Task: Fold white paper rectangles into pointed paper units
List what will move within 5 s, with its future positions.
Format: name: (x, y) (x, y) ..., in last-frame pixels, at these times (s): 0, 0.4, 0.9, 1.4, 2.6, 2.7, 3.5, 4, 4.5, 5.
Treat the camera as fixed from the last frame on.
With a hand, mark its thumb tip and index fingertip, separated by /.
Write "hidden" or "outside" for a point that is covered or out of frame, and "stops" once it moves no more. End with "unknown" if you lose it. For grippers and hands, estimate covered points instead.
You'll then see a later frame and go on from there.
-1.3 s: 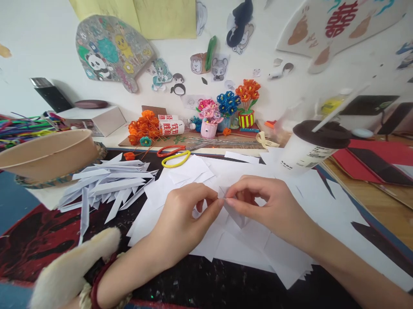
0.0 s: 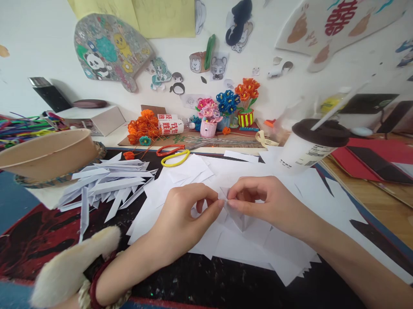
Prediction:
white folded paper piece: (235, 211) (233, 205) (234, 210) (237, 207) (229, 190) (228, 190) (225, 200) (228, 196) stops
left hand: (220, 202)/(218, 212) (220, 199)/(217, 209) (221, 199)/(216, 213) (221, 197)/(218, 211) (222, 197)/(213, 200) (223, 199)/(215, 195) (213, 199)/(212, 199) (215, 198)/(217, 196) (217, 194)/(221, 192) (215, 190)/(223, 190)
right hand: (227, 202)/(229, 205) (228, 199)/(230, 201) (226, 204)/(236, 209) (225, 206)/(223, 205) (232, 204)/(248, 211) (233, 205)/(248, 212) (233, 201)/(233, 201) (235, 197)/(235, 197) (238, 196)/(237, 199) (242, 192)/(233, 196)

